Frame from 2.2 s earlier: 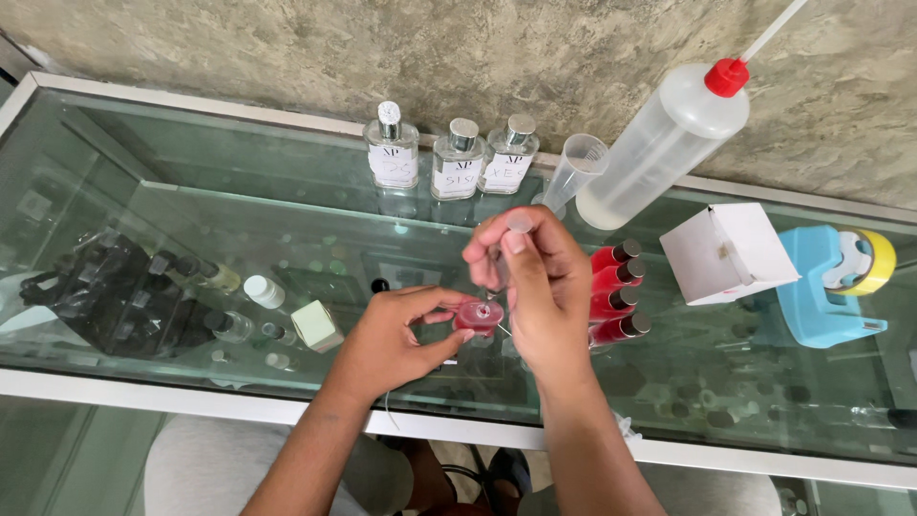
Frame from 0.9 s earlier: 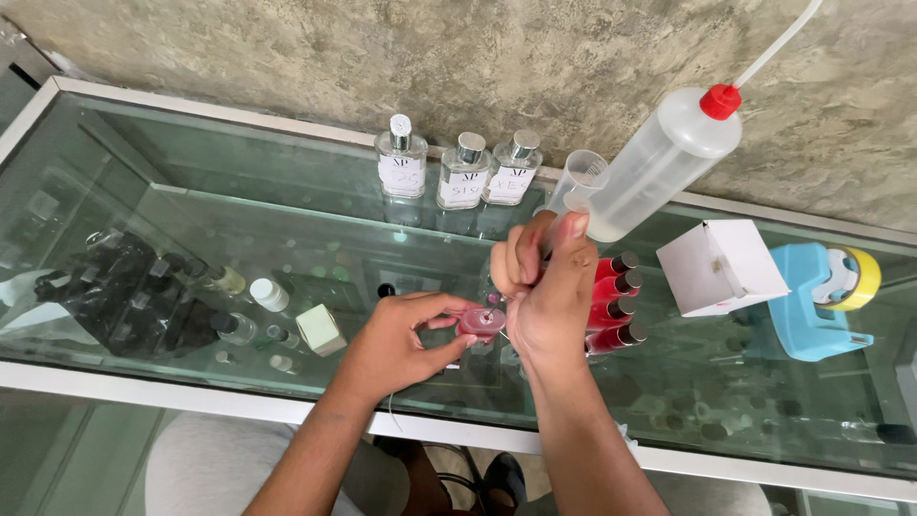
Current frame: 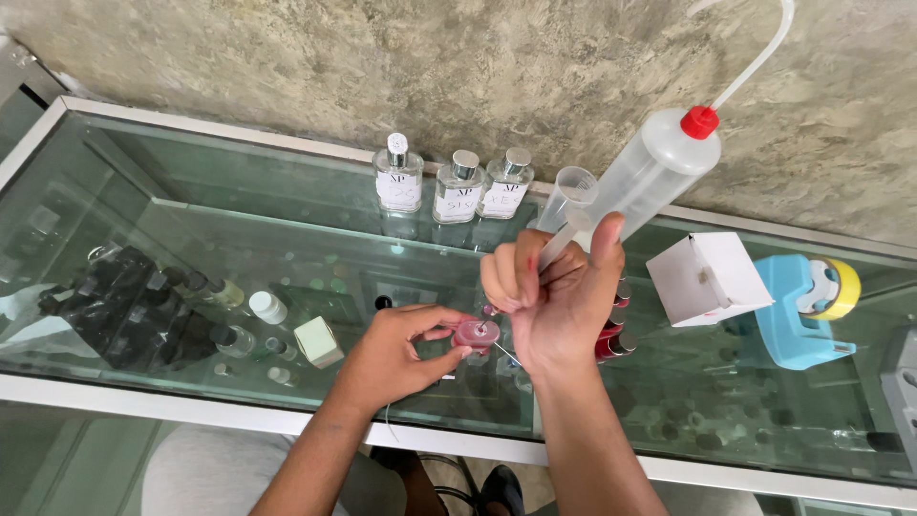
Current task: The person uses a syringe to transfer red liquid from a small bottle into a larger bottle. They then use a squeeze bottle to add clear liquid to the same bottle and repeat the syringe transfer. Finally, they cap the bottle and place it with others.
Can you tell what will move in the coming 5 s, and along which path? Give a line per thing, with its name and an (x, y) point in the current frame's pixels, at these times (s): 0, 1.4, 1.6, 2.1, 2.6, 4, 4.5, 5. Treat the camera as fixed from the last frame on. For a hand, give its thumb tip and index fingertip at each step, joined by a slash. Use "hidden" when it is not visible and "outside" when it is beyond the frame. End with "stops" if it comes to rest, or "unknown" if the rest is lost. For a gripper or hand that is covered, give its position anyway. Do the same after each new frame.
pink-tinted syringe with needle: (549, 254) (540, 270) (541, 273) (645, 326) (579, 463) (522, 400) stops
small vial of dark red liquid: hidden hidden hidden (564, 362) (564, 362) (564, 362) (564, 362) (574, 405)
black spray cap with clear cover: hidden hidden hidden hidden hidden (563, 437) (648, 408) (646, 424)
left hand: (471, 354)/(474, 325) (469, 354)/(475, 323) (470, 356)/(476, 324) (465, 349)/(476, 322) (466, 352)/(472, 307) (561, 449)/(552, 435) (595, 385)/(576, 327) (582, 425)/(580, 398)
right hand: (622, 223)/(537, 297) (548, 247)/(531, 249) (552, 255)/(543, 247) (680, 331)/(673, 305) (574, 507)/outside (563, 467)/(565, 449) (650, 432)/(658, 412) (657, 431)/(653, 416)

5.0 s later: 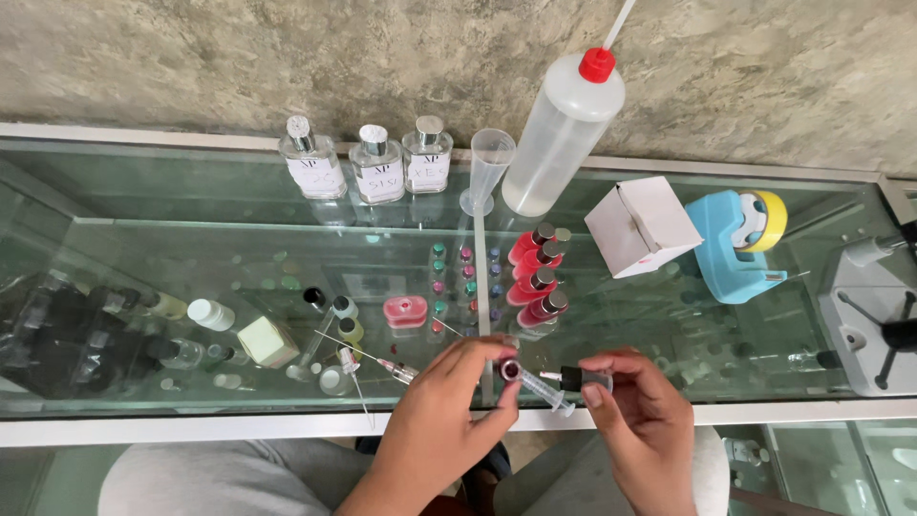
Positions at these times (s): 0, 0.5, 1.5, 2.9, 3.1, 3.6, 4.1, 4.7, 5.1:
small vial of dark red liquid: (509, 371) (491, 423) (507, 471) (480, 453) (474, 448) (468, 359) (480, 335) (485, 231) (494, 231)
black spray cap with clear cover: (580, 380) (562, 415) (533, 453) (494, 407) (494, 396) (480, 297) (492, 309) (499, 219) (503, 211)
left hand: (511, 390)/(509, 363) (498, 436)/(509, 404) (505, 496)/(524, 428) (469, 454)/(488, 400) (470, 447)/(489, 392) (466, 345)/(493, 362) (488, 358)/(500, 315) (494, 247)/(489, 233) (483, 252)/(475, 226)
right hand: (590, 385)/(588, 371) (570, 414)/(567, 402) (536, 468)/(527, 390) (484, 427)/(491, 395) (496, 408)/(469, 364) (491, 316)/(454, 311) (517, 327)/(484, 299) (617, 346)/(603, 333) (609, 349)/(599, 333)

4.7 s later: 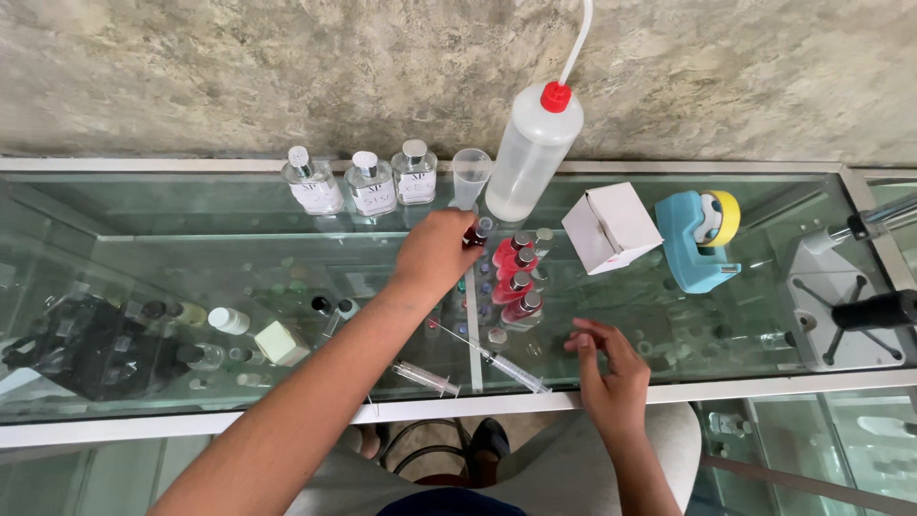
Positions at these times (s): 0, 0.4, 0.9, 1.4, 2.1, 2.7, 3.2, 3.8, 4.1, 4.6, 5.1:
glass perfume bottle with red liquid: (400, 314) (400, 314) (400, 314) (400, 314) (400, 314) (398, 313) (399, 315) (398, 305) (405, 300) (394, 297) (393, 283)
pink-tinted syringe with needle: (424, 377) (424, 377) (424, 377) (468, 381) (557, 359) (553, 364) (553, 364) hidden hidden hidden hidden
clear syringe with needle: (516, 373) (516, 373) (516, 373) (496, 363) (548, 340) (549, 343) (549, 343) hidden hidden hidden hidden
squeeze bottle with red cap: (533, 152) (533, 152) (533, 152) (533, 152) (533, 152) (530, 151) (631, 129) (574, 335) (526, 364) (529, 356) (526, 348)
spray pump with thin dip tube: hidden hidden (349, 353) (349, 377) (338, 354) (348, 364) stops
left hand: (480, 252)/(475, 240) (470, 257)/(461, 234) (348, 359)/(352, 340) (365, 381)/(364, 374) (364, 360)/(353, 330) (388, 337)/(384, 302) (392, 333)/(388, 308) (394, 322)/(395, 298) (396, 311)/(401, 285) (383, 307)/(393, 279) (378, 291)/(391, 262)
right hand: (587, 338)/(576, 326) (581, 340)/(573, 327) (469, 400)/(468, 379) (493, 397)/(480, 389) (564, 362)/(559, 348) (497, 169)/(540, 112) (582, 146)/(647, 80) (528, 357)/(580, 271) (486, 383)/(522, 309) (480, 377)/(496, 302) (483, 372)/(494, 295)

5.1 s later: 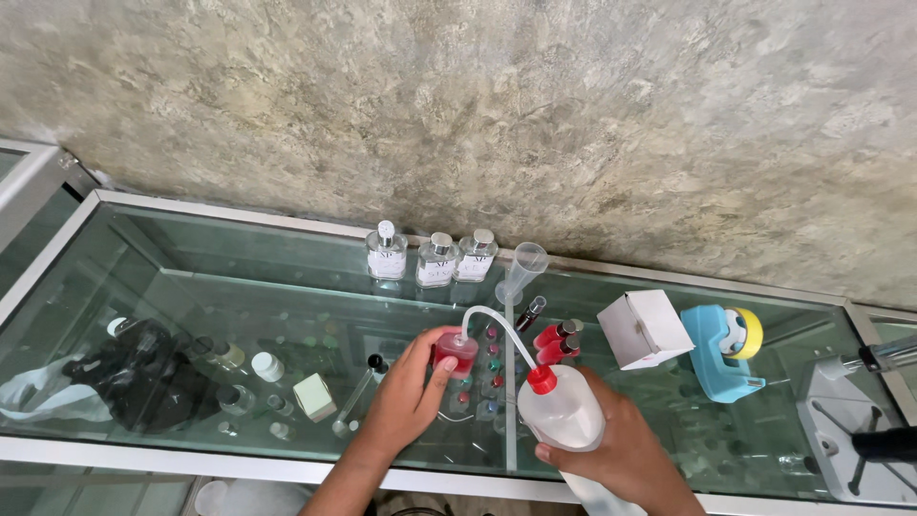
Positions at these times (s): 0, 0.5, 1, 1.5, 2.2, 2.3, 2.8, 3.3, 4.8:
glass perfume bottle with red liquid: (456, 353) (462, 348) (465, 344) (468, 341) (471, 342) (473, 343) (474, 343) (478, 342) (484, 345)
squeeze bottle with red cap: (572, 434) (577, 429) (578, 428) (579, 427) (584, 428) (584, 428) (585, 430) (589, 434) (593, 438)
left hand: (449, 358)/(458, 333) (458, 353)/(462, 327) (461, 349)/(469, 323) (464, 346)/(469, 318) (467, 347)/(477, 322) (468, 348)/(477, 322) (468, 347)/(478, 323) (475, 347)/(483, 321) (484, 353)/(489, 324)
right hand: (535, 451)/(547, 378) (538, 447)/(552, 373) (541, 441)/(558, 369) (542, 439)/(558, 372) (545, 438)/(563, 370) (544, 441)/(564, 370) (546, 440)/(564, 372) (548, 446)/(565, 380) (553, 452)/(571, 384)

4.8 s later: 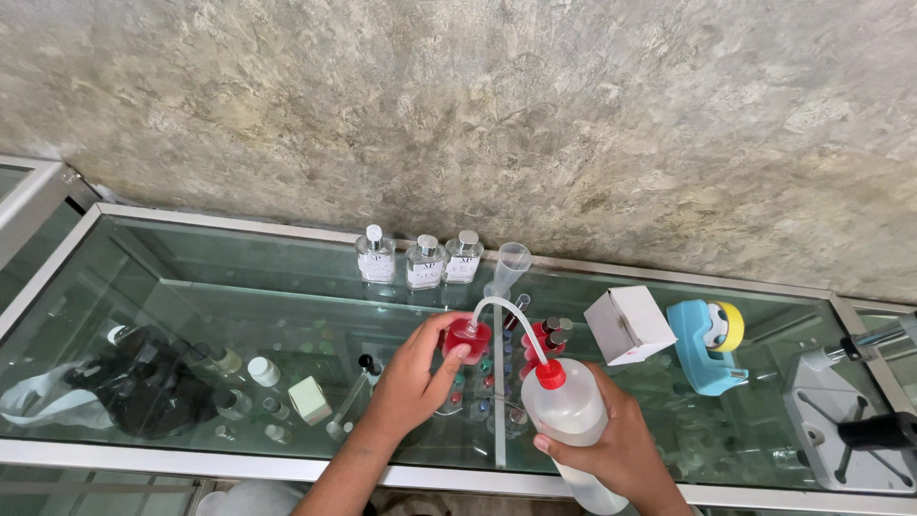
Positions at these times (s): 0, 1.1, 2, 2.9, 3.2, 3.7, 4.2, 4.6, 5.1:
glass perfume bottle with red liquid: (466, 340) (451, 364) (450, 370) stops
pink-tinted syringe with needle: hidden hidden (587, 442) (587, 442) (587, 442) (587, 450) (624, 443) (519, 270) (519, 286)
squeeze bottle with red cap: (573, 427) (600, 423) (590, 251) (570, 261) stops
left hand: (464, 347)/(470, 320) (450, 378)/(448, 351) (450, 387)/(446, 363) stops
right hand: (534, 442)/(552, 376) (572, 439)/(608, 373) (566, 239)/(617, 204) (595, 294)/(655, 262) (601, 435)/(608, 417) (602, 465)/(600, 457) (639, 444)/(646, 421) (544, 254)/(517, 246) (533, 273)/(520, 276)

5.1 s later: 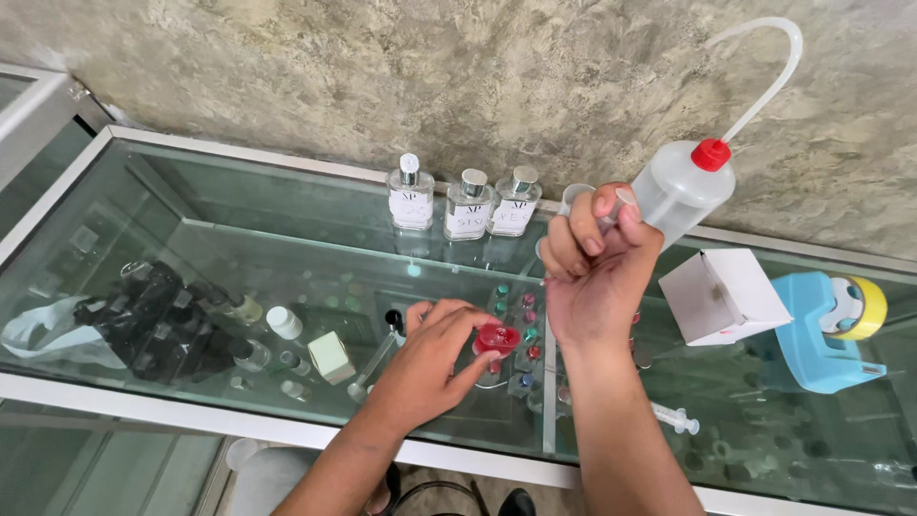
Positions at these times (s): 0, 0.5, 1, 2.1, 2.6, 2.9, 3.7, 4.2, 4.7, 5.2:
pink-tinted syringe with needle: (602, 226) (576, 229) (570, 230) (583, 232) (585, 239) (592, 236) (599, 236) (597, 239) (596, 243) (594, 248)
right hand: (626, 207)/(605, 212) (595, 206)/(570, 211) (585, 216)/(565, 226) (611, 216)/(576, 209) (624, 222)/(552, 236) (635, 220)/(572, 273) (654, 210)/(585, 277) (637, 220)/(589, 272) (621, 230)/(589, 271) (603, 244)/(592, 269)

